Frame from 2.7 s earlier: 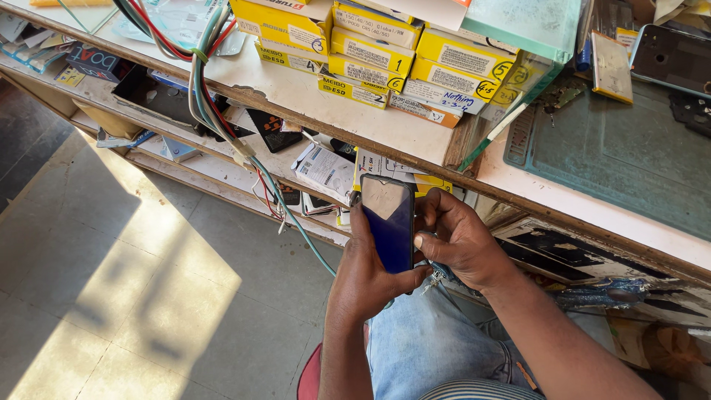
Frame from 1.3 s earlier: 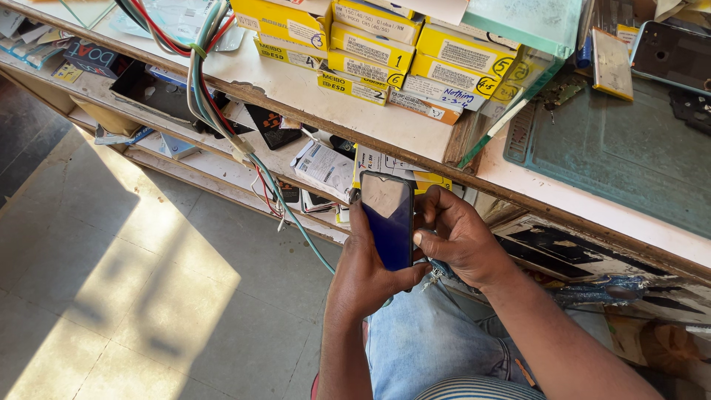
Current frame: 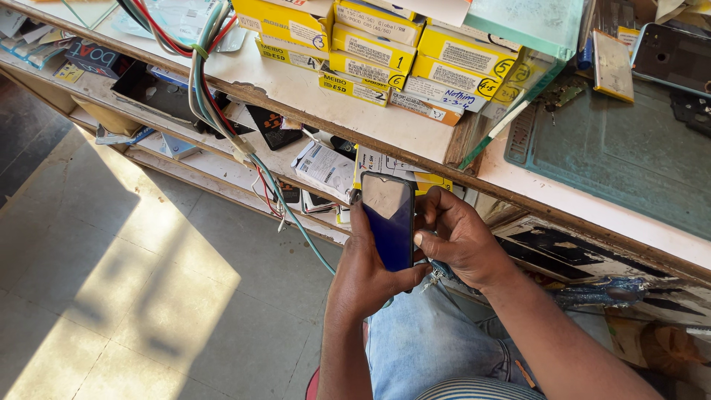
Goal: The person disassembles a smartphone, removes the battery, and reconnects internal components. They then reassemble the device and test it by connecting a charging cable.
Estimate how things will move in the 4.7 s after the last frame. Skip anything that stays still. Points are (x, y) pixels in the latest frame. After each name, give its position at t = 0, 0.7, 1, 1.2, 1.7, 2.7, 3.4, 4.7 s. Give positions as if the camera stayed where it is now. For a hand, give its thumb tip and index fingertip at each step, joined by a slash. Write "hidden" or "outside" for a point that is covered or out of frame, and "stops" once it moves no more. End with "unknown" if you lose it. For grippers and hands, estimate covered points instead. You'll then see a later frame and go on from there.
smartphone with exposed battery: (389, 222) (389, 221) (388, 222) (386, 222) (388, 222) (386, 222) (388, 221) (375, 214)
left hand: (429, 267)/(361, 193) (428, 270)/(353, 193) (427, 268)/(354, 194) (427, 268)/(355, 193) (429, 266)/(363, 194) (429, 267)/(362, 192) (428, 265)/(367, 195) (425, 248)/(372, 192)
right hand: (419, 241)/(431, 220) (418, 240)/(432, 221) (419, 241)/(432, 220) (418, 241)/(431, 220) (418, 240)/(431, 220) (416, 241)/(429, 220) (417, 240)/(430, 220) (424, 226)/(417, 216)

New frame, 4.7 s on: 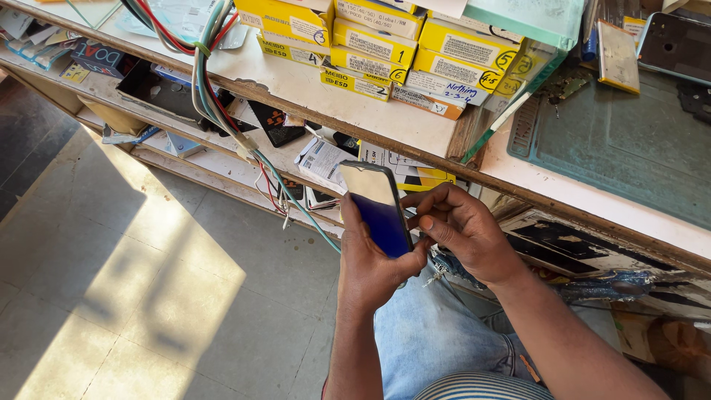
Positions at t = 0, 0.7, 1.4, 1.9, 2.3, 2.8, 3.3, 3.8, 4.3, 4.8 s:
smartphone with exposed battery: (377, 210) (313, 232) (316, 233) (324, 233) (324, 236) (335, 239) (340, 226) (345, 220) (349, 217) (352, 218)
charging cable with blue plug: (440, 262) (404, 280) (407, 275) (412, 280) (412, 286) (419, 285) (427, 264) (431, 255) stops
left hand: (427, 243)/(373, 188) (360, 254)/(324, 179) (366, 256)/(322, 182) (372, 256)/(332, 177) (359, 262)/(336, 176) (373, 264)/(339, 167) (384, 228)/(343, 174) (391, 221)/(363, 183) (396, 221)/(371, 184) (401, 224)/(376, 187)
right hand: (426, 221)/(420, 211) (404, 252)/(395, 251) (396, 270)/(408, 281) (414, 245)/(399, 243) (401, 248)/(388, 241) (406, 249)/(389, 241) (426, 227)/(402, 220) (423, 236)/(402, 212) (423, 237)/(405, 211) (425, 237)/(407, 214)

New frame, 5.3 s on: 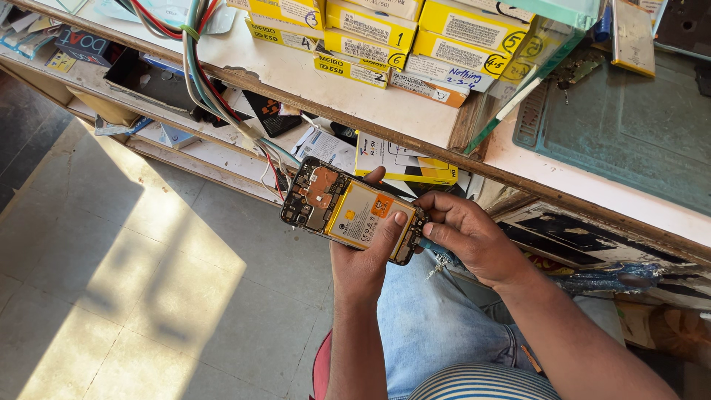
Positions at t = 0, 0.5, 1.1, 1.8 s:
charging cable with blue plug: (438, 250) (439, 244) (428, 256) (425, 261)
left hand: (402, 215)/(378, 177) (357, 202)/(354, 184) (336, 200)/(337, 195) (336, 201)/(335, 200)
right hand: (425, 228)/(409, 213) (427, 225)/(411, 208) (419, 239)/(406, 220) (416, 248)/(403, 226)

